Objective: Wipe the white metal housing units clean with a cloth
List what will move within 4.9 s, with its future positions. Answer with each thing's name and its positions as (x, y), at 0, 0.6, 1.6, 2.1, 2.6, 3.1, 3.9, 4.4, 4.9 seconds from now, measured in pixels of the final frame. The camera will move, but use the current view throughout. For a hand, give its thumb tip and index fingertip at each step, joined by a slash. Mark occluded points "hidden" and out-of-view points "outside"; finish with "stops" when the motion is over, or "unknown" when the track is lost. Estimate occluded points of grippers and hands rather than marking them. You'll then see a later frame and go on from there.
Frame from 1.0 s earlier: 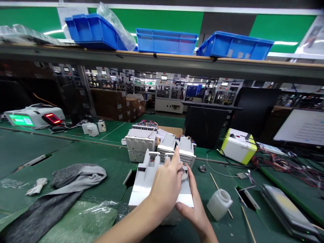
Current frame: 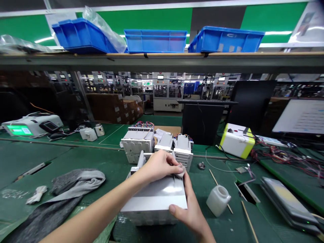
white metal housing unit: (155, 194) (156, 192) (155, 189) (155, 188) (154, 188) (155, 186) (156, 188) (148, 183) (148, 183)
small gray wiping cloth: (179, 171) (182, 164) (172, 180) (173, 177) hidden hidden (172, 186) (186, 193) (181, 181)
left hand: (183, 172)/(180, 171) (182, 159)/(178, 163) (174, 179)/(175, 173) (172, 175)/(175, 176) (173, 178)/(174, 182) (171, 175)/(175, 179) (167, 183)/(177, 184) (175, 188)/(185, 184) (149, 188)/(157, 179)
right hand: (170, 206)/(180, 167) (172, 203)/(181, 166) (173, 203)/(182, 167) (173, 203)/(182, 167) (173, 203)/(182, 167) (173, 202)/(182, 166) (173, 200)/(182, 167) (189, 195)/(185, 181) (182, 184)/(179, 178)

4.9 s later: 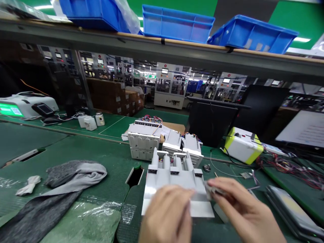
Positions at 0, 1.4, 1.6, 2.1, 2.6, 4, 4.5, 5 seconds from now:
small gray wiping cloth: (212, 190) (211, 185) (191, 197) (204, 206) (201, 208) (197, 178) (198, 180) (205, 178)
left hand: (176, 196)/(188, 187) (165, 175)/(170, 166) (165, 175)/(171, 165) (164, 176)/(172, 167) (166, 174)/(171, 166) (165, 176)/(170, 166) (163, 177)/(171, 168) (162, 178)/(170, 169)
right hand: (213, 194)/(207, 186) (220, 188)/(210, 192) (206, 194)/(198, 201) (219, 214)/(207, 213) (219, 214)/(205, 215) (209, 181)/(198, 179) (210, 181)/(200, 180) (212, 182)/(207, 176)

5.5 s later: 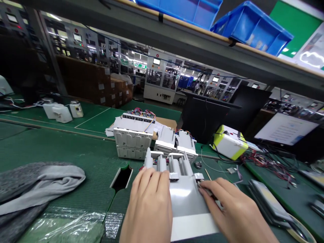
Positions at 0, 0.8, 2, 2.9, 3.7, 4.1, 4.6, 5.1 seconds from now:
small gray wiping cloth: (200, 186) (205, 198) (221, 188) (202, 192) (205, 188) (204, 198) (205, 199) (206, 202)
left hand: (160, 188)/(169, 176) (163, 185)/(171, 181) (166, 183)/(171, 175) (196, 194)/(203, 191) (200, 185)/(205, 189) (199, 193)/(205, 198) (200, 193)/(205, 199) (203, 197)/(209, 198)
right hand: (206, 192)/(201, 187) (211, 204)/(200, 196) (225, 191)/(225, 187) outside/(200, 171) (193, 238)/(199, 173) (193, 242)/(198, 174) (185, 236)/(199, 175) (187, 240)/(199, 174)

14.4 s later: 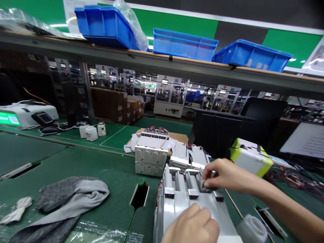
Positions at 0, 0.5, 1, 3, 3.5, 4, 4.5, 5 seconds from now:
white metal housing unit: (192, 209) (193, 210) (193, 209) hidden (192, 208) (197, 213) (184, 233) (197, 230)
small gray wiping cloth: (205, 184) (202, 177) (202, 180) (204, 175) (203, 168) (240, 214) (242, 225) (245, 236)
right hand: (205, 182)/(204, 181) (203, 174)/(203, 177) (204, 181)/(205, 183) (204, 177)/(204, 177) (200, 165)/(199, 165) (246, 215)/(234, 210) unknown

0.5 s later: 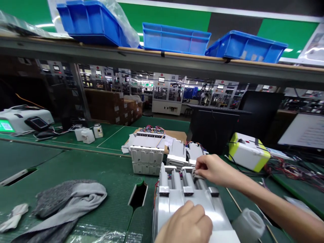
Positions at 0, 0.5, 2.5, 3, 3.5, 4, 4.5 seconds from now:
white metal housing unit: (188, 208) (188, 208) hidden (186, 207) (191, 212) (175, 235) (192, 228)
small gray wiping cloth: (196, 174) (197, 178) (199, 172) (198, 165) (235, 210) (237, 220) (240, 231)
right hand: (197, 172)/(198, 175) (199, 178)/(200, 180) (198, 175)/(199, 175) (195, 163)/(194, 163) (241, 210)/(230, 205) unknown

